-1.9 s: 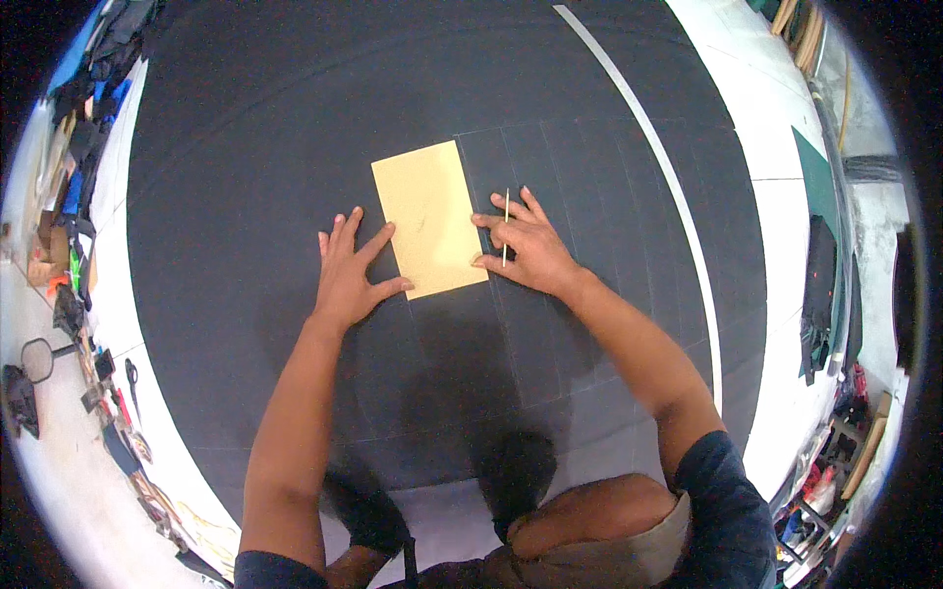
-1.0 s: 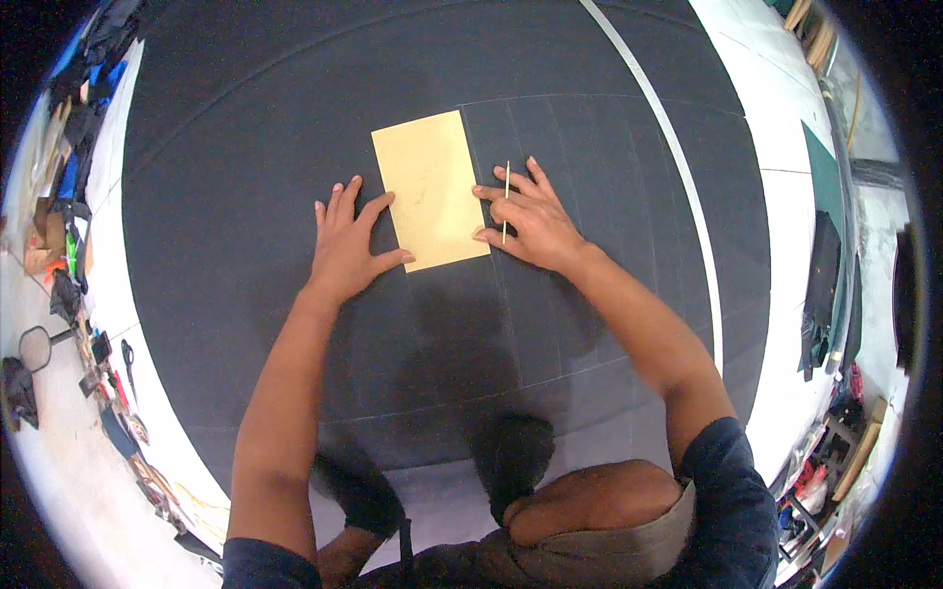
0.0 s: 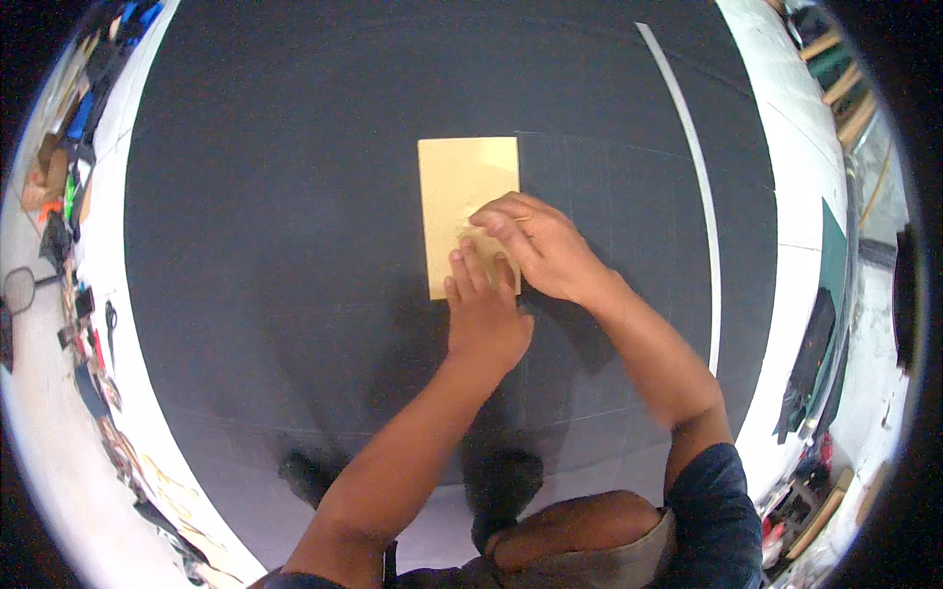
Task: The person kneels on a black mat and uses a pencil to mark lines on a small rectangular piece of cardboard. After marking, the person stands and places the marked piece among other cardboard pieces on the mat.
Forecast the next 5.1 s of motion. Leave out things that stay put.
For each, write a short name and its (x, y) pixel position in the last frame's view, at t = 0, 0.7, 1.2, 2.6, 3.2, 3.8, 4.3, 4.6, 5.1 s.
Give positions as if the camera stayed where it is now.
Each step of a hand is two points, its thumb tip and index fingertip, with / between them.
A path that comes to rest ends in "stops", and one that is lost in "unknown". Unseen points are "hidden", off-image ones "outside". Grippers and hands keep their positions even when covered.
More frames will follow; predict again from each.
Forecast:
yellow rectangular cardboard template: (470, 218) (470, 218) (470, 218) (470, 218) (470, 218) (470, 218) (470, 218) (471, 216) (373, 173)
thin yellow pencil: (513, 219) (442, 275) (434, 160) (532, 131) (538, 136) (527, 245) (581, 275) (570, 297) (561, 283)
left hand: (520, 309)/(494, 255) (533, 307)/(509, 269) (529, 292)/(501, 254) (495, 268)/(489, 178) (491, 273)/(498, 176) (488, 269)/(500, 163) (488, 270)/(499, 161) (486, 273)/(498, 170) (356, 193)/(306, 170)
right hand: (493, 222)/(477, 216) (439, 287)/(435, 280) (423, 167)/(422, 158) (523, 135)/(527, 135) (531, 137)/(533, 139) (525, 256)/(523, 241) (573, 275)/(575, 266) (560, 295)/(556, 287) (558, 287)/(551, 278)

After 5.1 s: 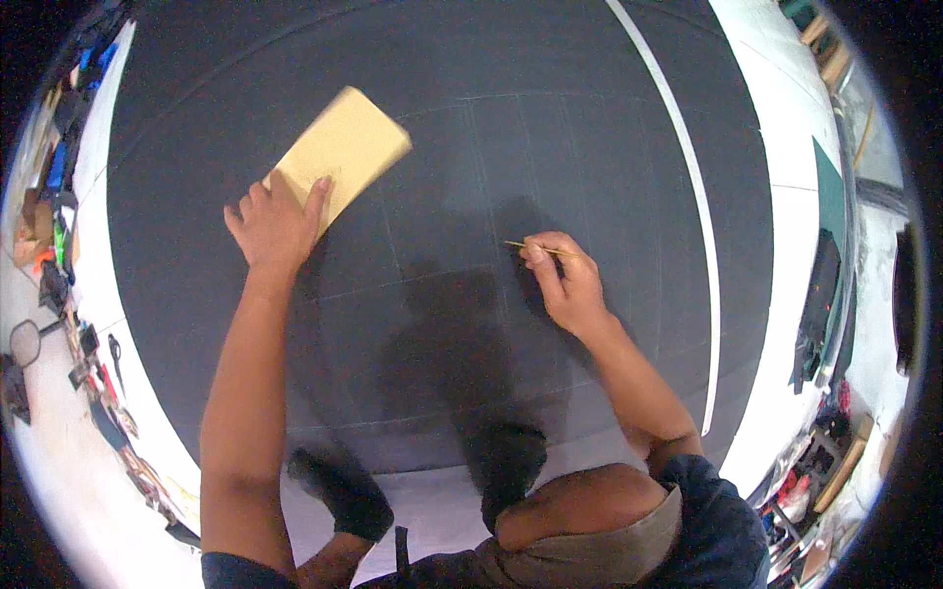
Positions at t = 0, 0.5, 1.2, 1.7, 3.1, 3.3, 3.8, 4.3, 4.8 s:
yellow rectangular cardboard template: (334, 165) (336, 199) (344, 213) (345, 216) (346, 224) (347, 221) stops
thin yellow pencil: (538, 247) (509, 227) (415, 242) (417, 244) (411, 206) (393, 176) (400, 163) (355, 175) (324, 273)
left hand: (321, 187)/(271, 174) (322, 271)/(310, 238) (332, 285)/(319, 252) (390, 293)/(371, 276) (399, 291)/(371, 267) (399, 289)/(369, 260) (405, 285)/(372, 252) (407, 278)/(370, 239) (400, 277)/(373, 253)
right hand: (534, 252)/(527, 243) (491, 241)/(483, 227) (406, 272)/(393, 247) (408, 273)/(398, 248) (409, 228)/(388, 210) (392, 194)/(373, 175) (387, 181)/(379, 166) (353, 193)/(334, 172) (319, 287)/(317, 284)

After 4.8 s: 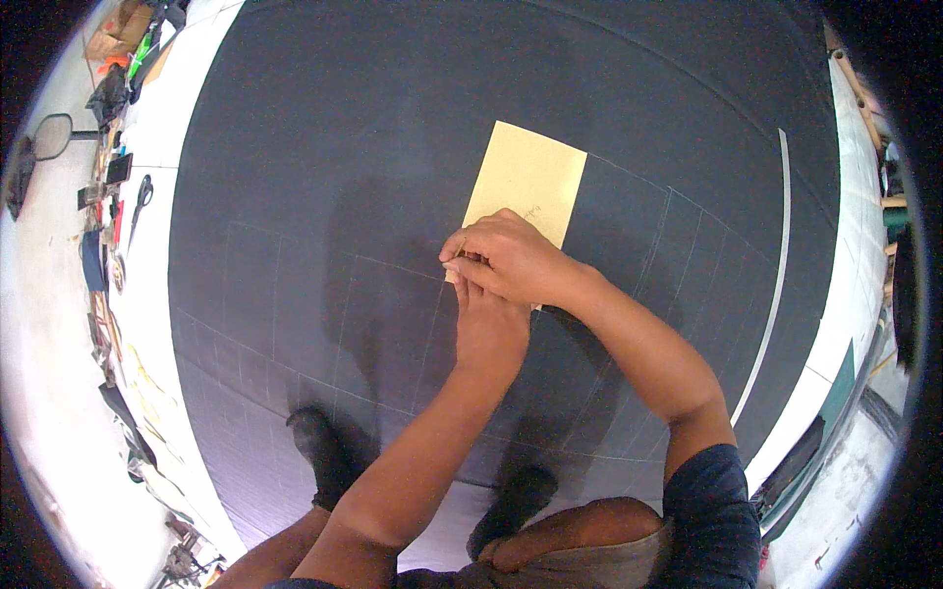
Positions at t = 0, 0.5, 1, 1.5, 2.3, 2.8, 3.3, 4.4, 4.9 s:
yellow rectangular cardboard template: (517, 215) (517, 215) (517, 215) (517, 215) (517, 215) (517, 211) (376, 230) (423, 172) (432, 182)
thin yellow pencil: (466, 256) (469, 245) (513, 111) (515, 110) (605, 152) (660, 177) (649, 340) (677, 356) (536, 289)
left hand: (521, 294)/(508, 258) (527, 297)/(512, 256) (535, 294)/(517, 231) (534, 297)/(516, 231) (527, 299)/(511, 230) (521, 294)/(504, 225) (420, 221)/(367, 207) (416, 224)/(409, 172) (385, 221)/(391, 174)
right hand: (455, 268)/(449, 262) (460, 248)/(460, 242) (503, 111)/(509, 108) (508, 108)/(512, 106) (596, 152)/(599, 152) (652, 170)/(641, 168) (649, 341)/(630, 334) (643, 363)/(654, 349) (500, 284)/(518, 275)

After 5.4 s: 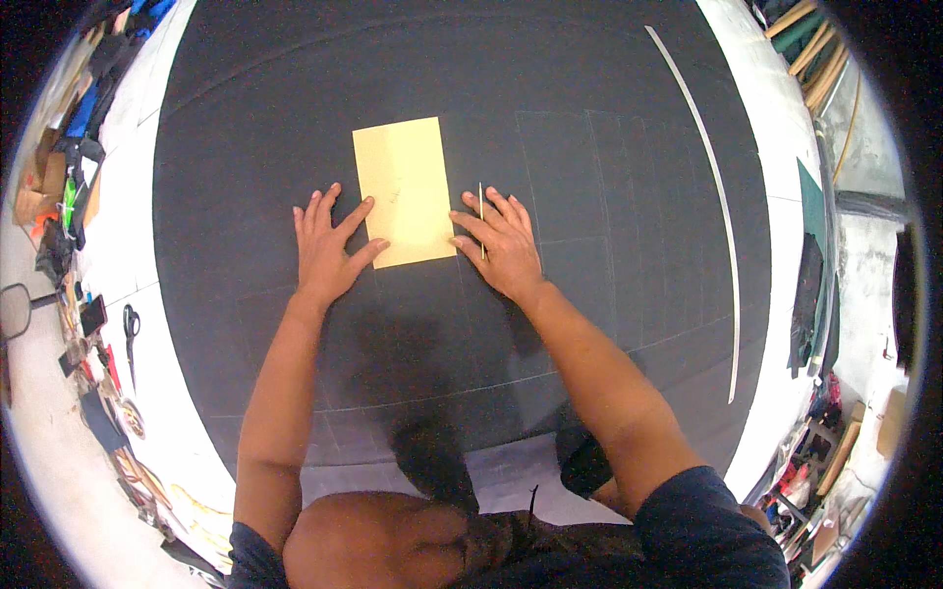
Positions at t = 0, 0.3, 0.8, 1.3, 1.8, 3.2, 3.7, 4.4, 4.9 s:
thin yellow pencil: (482, 221) (480, 220) (478, 222) (479, 221) hidden (480, 223) (487, 201) (389, 240) (387, 243)
left hand: (384, 244)/(368, 202) (381, 244)/(367, 202) (380, 246)/(366, 203) (374, 239)/(363, 202) (375, 241)/(365, 203) (387, 244)/(399, 218) (442, 258)/(428, 222) (462, 261)/(446, 224) (457, 259)/(447, 226)

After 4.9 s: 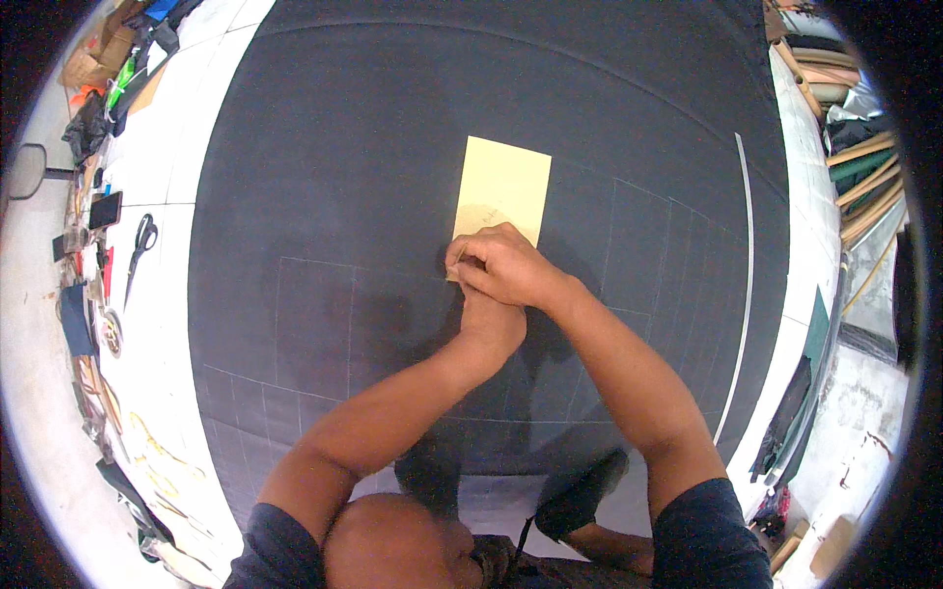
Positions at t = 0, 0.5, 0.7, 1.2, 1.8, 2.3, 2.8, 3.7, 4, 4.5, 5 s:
yellow rectangular cardboard template: (500, 216) (500, 216) (500, 216) (500, 216) (500, 216) (500, 216) (498, 214) (408, 204) (408, 195) (414, 197) (414, 200)
thin yellow pencil: (466, 259) (478, 158) (485, 131) (489, 132) (502, 135) (567, 160) (599, 216) (549, 344) (547, 343) (507, 262) (479, 245)
left hand: (514, 293)/(515, 259) (514, 290)/(508, 254) (510, 282)/(509, 250) (505, 254)/(499, 224) (502, 252)/(499, 225) (497, 258)/(496, 223) (509, 266)/(494, 214) (397, 253)/(388, 220) (394, 245)/(386, 215) (400, 251)/(389, 219) (401, 255)/(388, 223)
right hand: (456, 270)/(454, 261) (467, 168)/(469, 162) (472, 138)/(478, 134) (479, 130)/(485, 125) (496, 139)/(499, 134) (560, 158)/(565, 159) (603, 213)/(595, 213) (528, 348)/(536, 340) (526, 348)/(535, 340) (479, 274)/(493, 264) (445, 265)/(466, 248)

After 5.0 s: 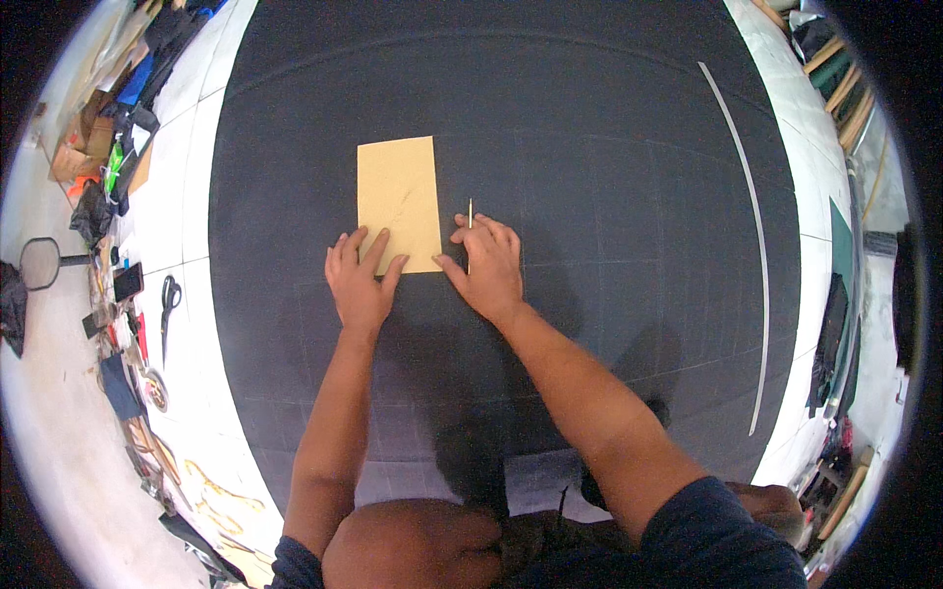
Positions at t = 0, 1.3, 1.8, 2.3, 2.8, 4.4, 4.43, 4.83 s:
thin yellow pencil: (470, 233) (473, 229) (478, 234) (485, 206) (371, 250) (376, 137) (376, 135) (453, 126)
left hand: (402, 259)/(384, 233) (433, 270)/(420, 247) (431, 268)/(418, 247) (436, 270)/(422, 247) (441, 273)/(419, 242) (445, 277)/(430, 255) stops
right hand: (443, 259)/(458, 238) (447, 259)/(462, 238) (459, 244)/(465, 230) (474, 207)/(468, 193) (365, 264)/(366, 257) (368, 136)/(377, 132) (368, 136)/(377, 132) (440, 127)/(447, 125)

